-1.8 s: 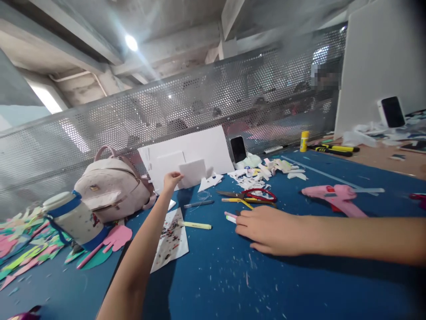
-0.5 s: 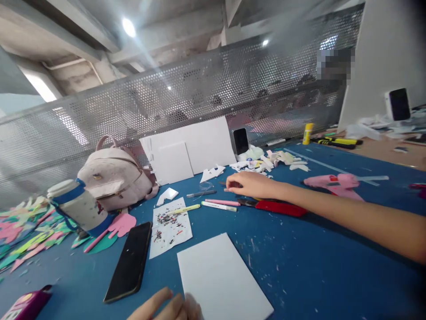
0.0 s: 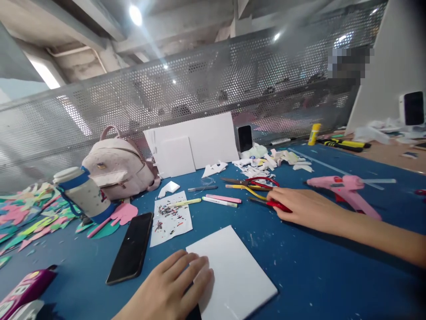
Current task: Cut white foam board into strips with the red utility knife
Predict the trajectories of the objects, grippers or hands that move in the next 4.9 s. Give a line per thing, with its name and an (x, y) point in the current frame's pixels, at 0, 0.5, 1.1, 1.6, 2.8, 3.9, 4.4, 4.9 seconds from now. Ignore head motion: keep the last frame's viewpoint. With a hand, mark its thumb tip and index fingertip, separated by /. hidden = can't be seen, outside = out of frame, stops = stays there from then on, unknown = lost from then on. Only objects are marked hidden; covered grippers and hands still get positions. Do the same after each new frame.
white foam board sheet: (232, 271) (228, 268) (242, 274) (243, 285) (243, 285) (231, 270) (234, 271) (236, 267)
red utility knife: (276, 205) (278, 213) (270, 215) (270, 215) (270, 215) (274, 212) (278, 230) (281, 240)
left hand: (203, 294)/(214, 271) (167, 246)/(165, 219) (238, 287)/(233, 247) (246, 268)/(242, 263) (249, 274)/(251, 261) (221, 312)/(203, 224) (224, 311)/(208, 230) (220, 306)/(206, 225)
right hand: (275, 206)/(274, 207) (272, 215)/(269, 211) (197, 231)/(188, 202) (119, 258)/(135, 207) (136, 221)/(128, 209) (267, 213)/(270, 211) (264, 227)/(261, 229) (257, 250)/(259, 244)

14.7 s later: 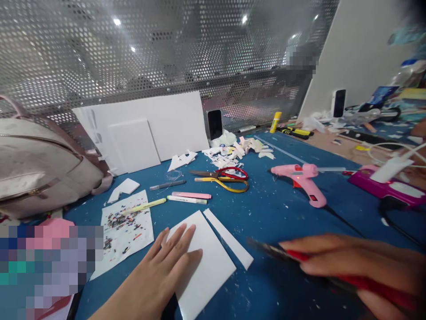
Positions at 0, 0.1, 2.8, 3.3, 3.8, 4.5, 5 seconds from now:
white foam board sheet: (203, 262) (196, 253) (185, 235) stops
red utility knife: (326, 271) (329, 256) hidden hidden hidden (270, 258) outside
white foam strip: (228, 238) (228, 238) hidden hidden (249, 242) (245, 247) (221, 313)
white foam strip: hidden hidden hidden hidden hidden (203, 274) (205, 288)
left hand: (193, 311)/(202, 253) (177, 290)/(201, 251) unknown
right hand: (325, 277)/(300, 267) (301, 244)/(283, 244) unknown

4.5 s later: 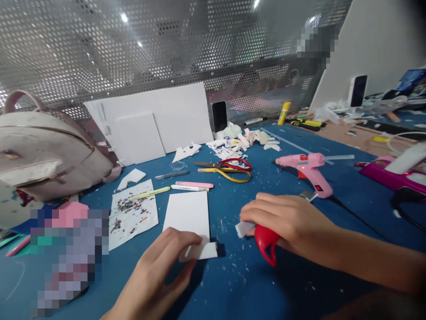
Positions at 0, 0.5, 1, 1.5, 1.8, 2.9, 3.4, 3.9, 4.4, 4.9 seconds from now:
white foam board sheet: (188, 215) (188, 215) (188, 215) (188, 220) (192, 215) (194, 210) (199, 199) (204, 202) (226, 218) (228, 215)
red utility knife: (268, 240) (248, 295) (245, 272) (270, 215) (293, 197) (266, 185) (240, 197) (224, 175) (221, 191) (235, 157)
white foam strip: (244, 229) (218, 288) (215, 281) (217, 276) stops
white foam strip: (202, 252) (202, 266) (201, 265) (206, 261) stops
left hand: (187, 257)/(204, 246) (193, 274)/(202, 255) (193, 279)/(201, 266) (180, 248)/(184, 199) (183, 253)/(196, 188) (189, 240)/(203, 182) (200, 227)/(190, 167) (188, 225)/(174, 180) (203, 250)/(223, 232) (228, 272)/(232, 233)
right hand: (256, 223)/(244, 225) (233, 289)/(221, 274) (233, 274)/(224, 261) (241, 218)/(228, 217) (248, 184)/(246, 196) (237, 177)/(239, 189) (226, 193)/(215, 183) (218, 181)/(209, 178) (226, 192)/(217, 195) (212, 156)/(214, 174)

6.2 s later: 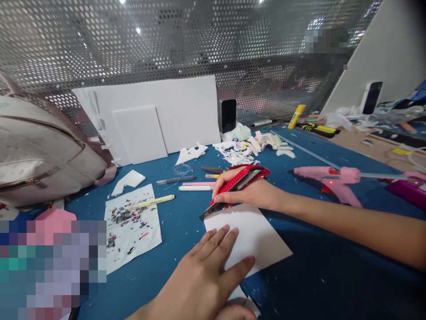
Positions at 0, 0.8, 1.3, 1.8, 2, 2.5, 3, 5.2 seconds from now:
white foam board sheet: (250, 240) (249, 241) (264, 257) (240, 292) (245, 289) (248, 287) (250, 286) (251, 299)
red utility knife: (236, 184) (254, 219) (288, 203) (261, 230) (330, 196) (335, 238) (299, 245) hidden
white foam strip: (252, 307) (246, 312) (193, 230) (197, 219) stops
white foam strip: (238, 294) (204, 241) (191, 221) (195, 210) stops
left hand: outside/(255, 259) (229, 308)/(237, 278) (187, 235)/(198, 215) (194, 225)/(204, 208) (216, 294)/(227, 257) (217, 314)/(235, 272) outside/(236, 271) outside/(235, 274)
right hand: (211, 202)/(215, 200) (251, 241)/(238, 204) (272, 221)/(269, 216) (250, 246)/(259, 248) (277, 197)/(268, 213) (281, 233)/(266, 228) (260, 238)/(245, 232) unknown

